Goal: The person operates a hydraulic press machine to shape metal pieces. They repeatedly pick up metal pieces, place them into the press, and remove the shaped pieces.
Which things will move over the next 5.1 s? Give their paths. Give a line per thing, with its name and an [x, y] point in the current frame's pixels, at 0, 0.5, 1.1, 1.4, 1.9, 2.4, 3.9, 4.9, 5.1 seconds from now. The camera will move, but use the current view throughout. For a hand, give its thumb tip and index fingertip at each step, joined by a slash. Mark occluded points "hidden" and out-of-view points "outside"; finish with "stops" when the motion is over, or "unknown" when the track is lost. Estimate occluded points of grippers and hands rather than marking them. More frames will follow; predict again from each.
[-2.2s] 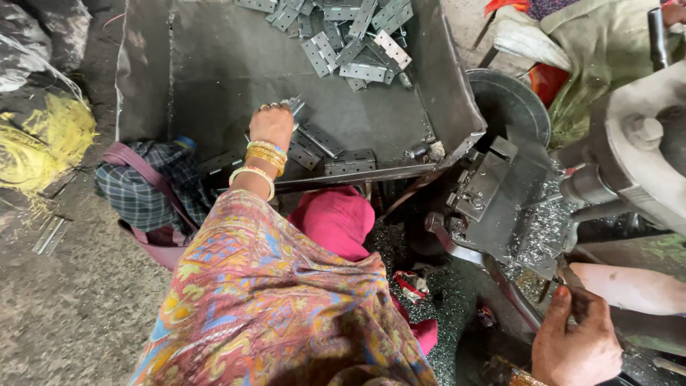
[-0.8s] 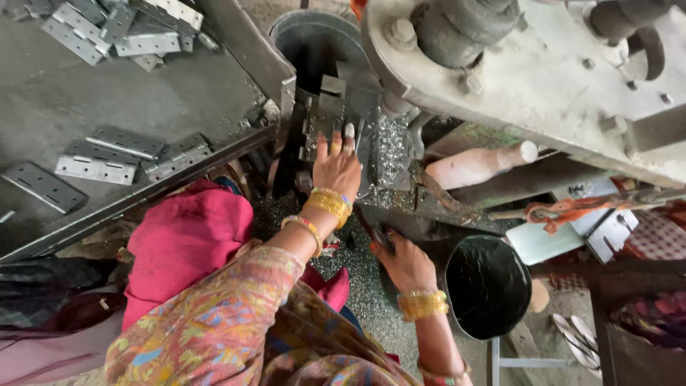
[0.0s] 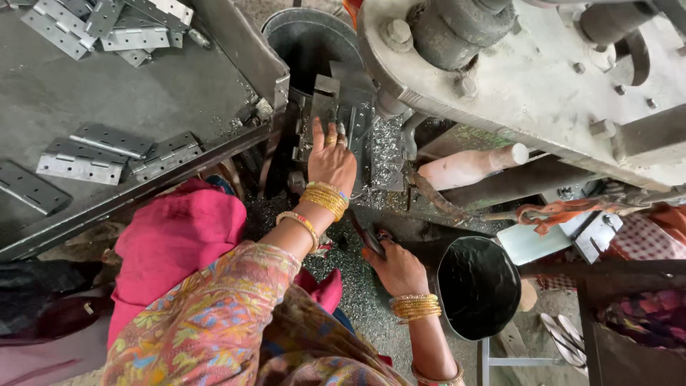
steel butt hinge: [352, 130] [355, 120] [357, 122] [351, 148] [359, 167] [354, 152] [349, 129] [361, 120] [361, 120]
steel butt hinge: [83, 163] [83, 163] [83, 163] [83, 163] [83, 163] [83, 163] [83, 163] [93, 174] [99, 155]
metal press lever handle: [368, 236] [366, 237] [359, 254] [375, 235] [376, 234] [372, 235] [356, 247] [378, 228] [378, 228]
left hand: [342, 161]/[341, 154] [344, 154]/[345, 138] [345, 148]/[343, 136] [348, 184]/[342, 164] [364, 175]/[357, 171] [355, 175]/[343, 171] [346, 153]/[342, 144] [81, 159]/[30, 155] [97, 149]/[58, 134]
right hand: [365, 258]/[380, 262] [364, 261]/[379, 267] [352, 266]/[367, 271] [399, 223]/[414, 216] [391, 222]/[405, 222] [375, 248]/[394, 245] [358, 263]/[366, 276] [401, 206]/[412, 203] [398, 206]/[416, 207]

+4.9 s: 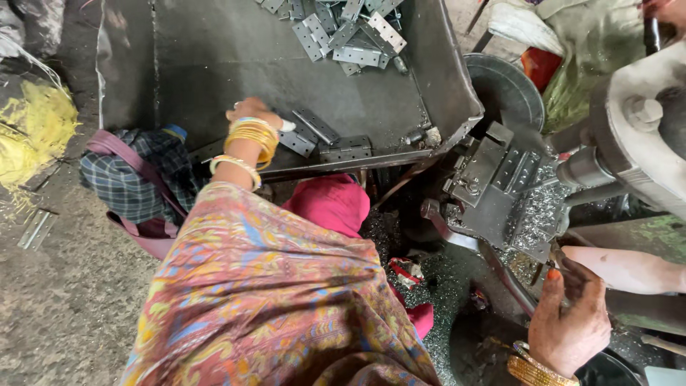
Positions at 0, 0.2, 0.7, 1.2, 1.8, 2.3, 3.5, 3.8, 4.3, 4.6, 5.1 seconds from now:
steel butt hinge: [516, 170] [516, 170] [516, 170] [516, 170] [542, 159] [544, 145] hidden hidden hidden hidden hidden
steel butt hinge: [297, 140] [311, 129] [508, 223] [513, 208] [527, 200] [527, 188] [529, 174] [504, 209] [519, 216] [509, 212] [511, 189]
metal press lever handle: [511, 285] [511, 285] [510, 294] [502, 288] [483, 300] [483, 287] [467, 297] [505, 295] [515, 297] [507, 280] [489, 290]
left hand: [292, 127]/[265, 115] [308, 123]/[291, 106] [506, 251]/[515, 243] [507, 225]/[501, 208] [514, 222]/[506, 207] [510, 213]/[507, 196] [507, 198]/[510, 182] [498, 235]/[493, 215] [515, 235]/[510, 227] [495, 231]/[484, 224] [497, 218]/[495, 208]
right hand: [553, 274]/[566, 276] [547, 272]/[568, 282] [520, 300]/[530, 306] [501, 301]/[516, 317] [493, 310]/[495, 324] [492, 314]/[496, 324] [470, 312]/[466, 329] [542, 296]/[550, 294] [535, 286]/[544, 296] [524, 288]/[533, 299] [497, 322]/[497, 309]

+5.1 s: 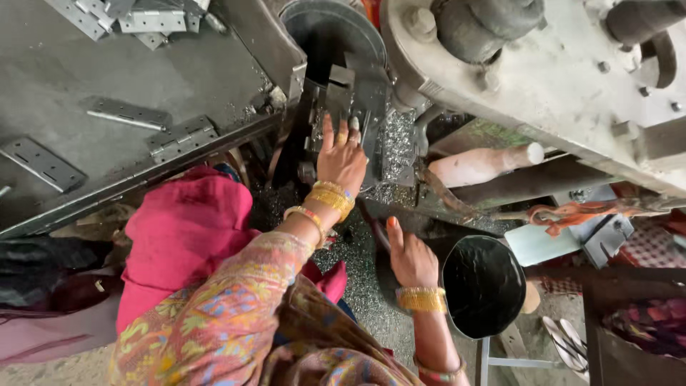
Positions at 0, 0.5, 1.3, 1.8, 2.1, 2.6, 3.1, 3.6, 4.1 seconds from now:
steel butt hinge: [361, 131] [365, 119] [368, 119] [368, 119] [368, 119] [368, 119] [368, 119] [376, 108] hidden
steel butt hinge: [182, 139] [182, 139] [182, 139] [186, 131] [206, 120] [320, 194] [365, 160] [367, 151] [369, 131]
metal press lever handle: [377, 227] [373, 242] [376, 254] [396, 228] [396, 228] [396, 228] [382, 229] [377, 237] [375, 239]
left hand: [356, 163]/[353, 154] [358, 149]/[354, 136] [317, 140]/[317, 126] [195, 146]/[199, 104] [205, 131]/[218, 115] [308, 190]/[316, 178] [372, 185]/[361, 165] [365, 169]/[357, 161] [362, 159]/[355, 151]
right hand: [391, 251]/[390, 239] [382, 244]/[385, 254] [390, 248]/[398, 239] [413, 203]/[418, 195] [320, 202]/[317, 183] [322, 213]/[333, 191] [387, 247]/[402, 240] [376, 262]/[392, 267] [374, 263]/[388, 270]

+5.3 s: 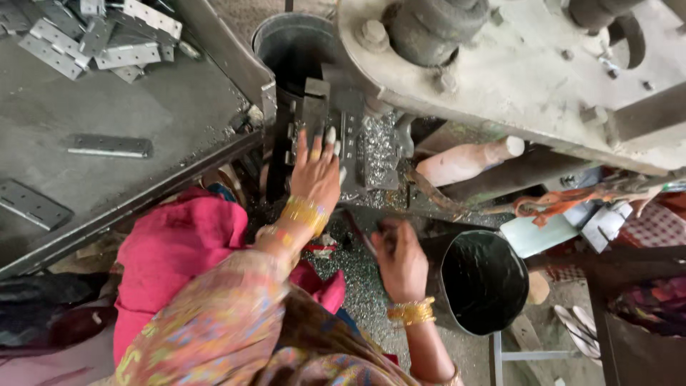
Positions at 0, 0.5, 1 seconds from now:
left hand: [340, 169]/[334, 155] [364, 168]/[359, 167] [351, 165]/[339, 157]

